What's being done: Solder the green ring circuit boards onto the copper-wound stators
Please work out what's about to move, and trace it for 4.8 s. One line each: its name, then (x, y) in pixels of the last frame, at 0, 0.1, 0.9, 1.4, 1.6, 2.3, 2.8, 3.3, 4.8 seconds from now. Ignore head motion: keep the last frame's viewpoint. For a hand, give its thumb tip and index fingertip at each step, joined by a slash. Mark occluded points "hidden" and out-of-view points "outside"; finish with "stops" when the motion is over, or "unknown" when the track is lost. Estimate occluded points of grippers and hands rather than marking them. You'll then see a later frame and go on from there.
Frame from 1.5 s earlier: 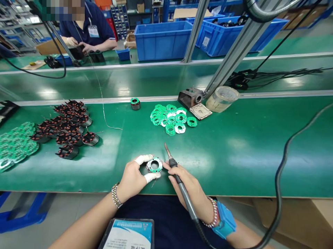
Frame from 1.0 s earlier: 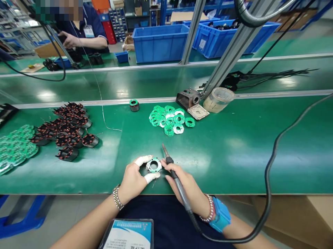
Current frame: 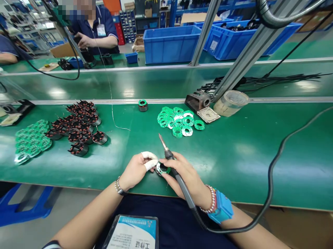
soldering iron: (178, 178) (178, 180) (209, 189) (210, 186) (186, 175) (182, 179) (207, 188) (209, 184) (182, 177)
left hand: (161, 160)/(158, 162) (161, 160)/(158, 162) (160, 162)/(157, 163) (161, 161)/(157, 163) (161, 160)/(157, 162) (161, 167)/(157, 168) (161, 167)/(156, 168) (160, 167)/(156, 168) (161, 178)/(163, 178)
right hand: (165, 172)/(161, 164) (167, 173)/(163, 168) (185, 176)/(177, 173) (186, 174)/(179, 168) (170, 171)/(166, 161) (167, 173)/(166, 162) (184, 177)/(177, 168) (186, 175)/(177, 173) (166, 174)/(164, 163)

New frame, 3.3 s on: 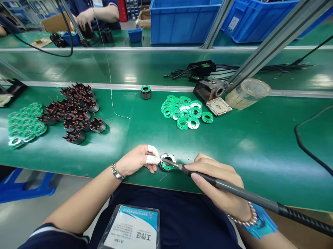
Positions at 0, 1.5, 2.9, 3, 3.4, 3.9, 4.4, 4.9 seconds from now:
soldering iron: (221, 185) (187, 173) (204, 178) (208, 186) (222, 204) (218, 206) (206, 182) (186, 178)
left hand: (163, 160)/(159, 161) (163, 171)/(165, 171) (165, 163)/(160, 164) (164, 163)/(159, 164) (164, 164)/(158, 164) (162, 163)/(159, 164) (162, 163)/(159, 164) (160, 165)/(159, 160)
right hand: (193, 172)/(183, 169) (169, 168)/(167, 156) (185, 166)/(183, 164) (188, 171)/(185, 171) (196, 185)/(185, 181) (192, 187)/(180, 185) (183, 174)/(183, 165) (169, 173)/(169, 161)

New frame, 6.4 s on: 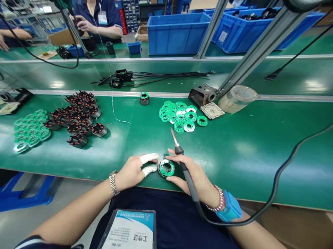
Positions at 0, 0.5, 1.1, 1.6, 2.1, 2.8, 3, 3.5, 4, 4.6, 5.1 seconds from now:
soldering iron: (186, 174) (185, 173) (187, 170) (186, 172) (184, 173) (228, 133) (244, 119) (281, 124) (207, 127) (206, 135) (186, 159)
stator with green ring board: (166, 169) (165, 167) (164, 160) (167, 163) (165, 161) (147, 96) (153, 85) (160, 69) (122, 79) stops
stator with green ring board: (145, 99) (145, 99) (145, 99) (145, 99) (145, 99) (145, 99) (149, 91) (155, 68) (120, 74) stops
copper-wound stator: (99, 130) (99, 130) (99, 130) (99, 130) (99, 130) hidden hidden hidden (102, 130) (100, 130) (139, 157)
green ring circuit board: (202, 120) (202, 120) (202, 120) (202, 120) (202, 120) (202, 120) (202, 120) (202, 120) (200, 122) (199, 126) (177, 154)
left hand: (156, 166)/(160, 157) (156, 163)/(157, 163) (155, 169)/(156, 157) (156, 164)/(160, 161) (162, 171)/(164, 161) (148, 111)/(150, 91) (149, 102)/(152, 84) (158, 82)/(154, 68) (110, 127)/(106, 115) (103, 138)/(100, 129) (141, 161)/(140, 154)
right hand: (169, 175)/(170, 159) (169, 173)/(168, 160) (170, 167)/(171, 153) (170, 168)/(170, 156) (169, 167)/(169, 156) (212, 125)/(217, 116) (235, 107)/(234, 107) (263, 114)/(265, 108) (199, 124)/(198, 118) (192, 129)/(194, 121) (175, 157)/(172, 147)

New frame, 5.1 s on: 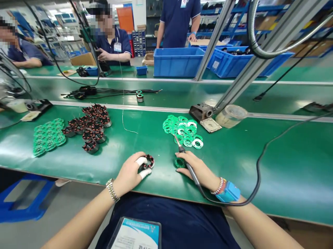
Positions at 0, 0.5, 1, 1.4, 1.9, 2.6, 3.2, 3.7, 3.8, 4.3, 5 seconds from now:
soldering iron: (189, 167) (186, 176) (186, 180) (214, 185) (211, 184) (210, 184) (209, 186) (211, 185) (211, 184) (209, 183) (211, 186)
copper-wound stator: (146, 164) (152, 167) (161, 173) (158, 171) stops
green ring circuit board: (180, 163) (173, 168) stops
left hand: (148, 168)/(147, 161) (155, 175)/(154, 157) (161, 179)/(165, 161) (158, 177)/(162, 160) stops
right hand: (179, 165)/(177, 156) (173, 168)/(170, 162) (178, 170)/(173, 164) (196, 176)/(191, 169) (193, 175)/(187, 174) (192, 177)/(186, 175) (192, 180)/(186, 176) (194, 178)/(188, 175) (194, 177)/(188, 174) (192, 178)/(186, 174) (194, 180)/(187, 178)

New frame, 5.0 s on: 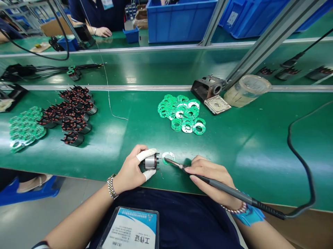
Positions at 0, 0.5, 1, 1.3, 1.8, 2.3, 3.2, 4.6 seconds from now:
soldering iron: (212, 183) (277, 135) (286, 110) (226, 163) (209, 172) (200, 168) (179, 170) (199, 188)
copper-wound stator: (151, 162) (152, 162) (152, 162) (151, 161) (161, 163) (162, 161) (157, 163) (162, 163)
green ring circuit board: (169, 158) (169, 158) (169, 158) (169, 158) (183, 163) (181, 156) (166, 165) (162, 160)
left hand: (152, 168)/(157, 150) (151, 166)/(156, 150) (150, 166)/(156, 150) (151, 168)/(156, 150) (163, 172)/(163, 153) (164, 170)/(162, 151) (164, 172)/(165, 152) (160, 173)/(161, 148)
right hand: (191, 174)/(183, 172) (248, 122)/(246, 115) (262, 99)/(264, 92) (206, 146)/(201, 141) (187, 161)/(188, 151) (178, 161)/(179, 147) (161, 172)/(159, 157) (183, 175)/(182, 172)

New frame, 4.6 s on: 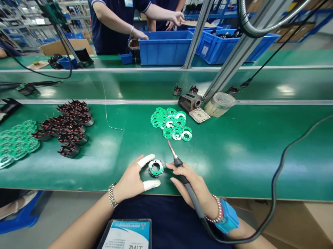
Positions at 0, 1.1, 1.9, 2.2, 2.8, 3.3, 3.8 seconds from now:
soldering iron: (188, 187) (165, 178) (165, 168) (170, 176) (199, 195) (178, 186) (201, 194)
green ring circuit board: (156, 167) (156, 166) (156, 170) (157, 170) (159, 172) stops
left hand: (154, 178)/(154, 155) (144, 167)/(145, 165) (154, 163)/(151, 165) (153, 162)/(150, 169) (154, 170)/(149, 172) (155, 170)/(151, 175) (155, 170)/(151, 175)
right hand: (174, 177)/(173, 174) (154, 175)/(153, 163) (154, 159)/(149, 156) (159, 166)/(155, 163) (183, 183)/(176, 178) (163, 177)/(159, 168) (182, 183)/(174, 176)

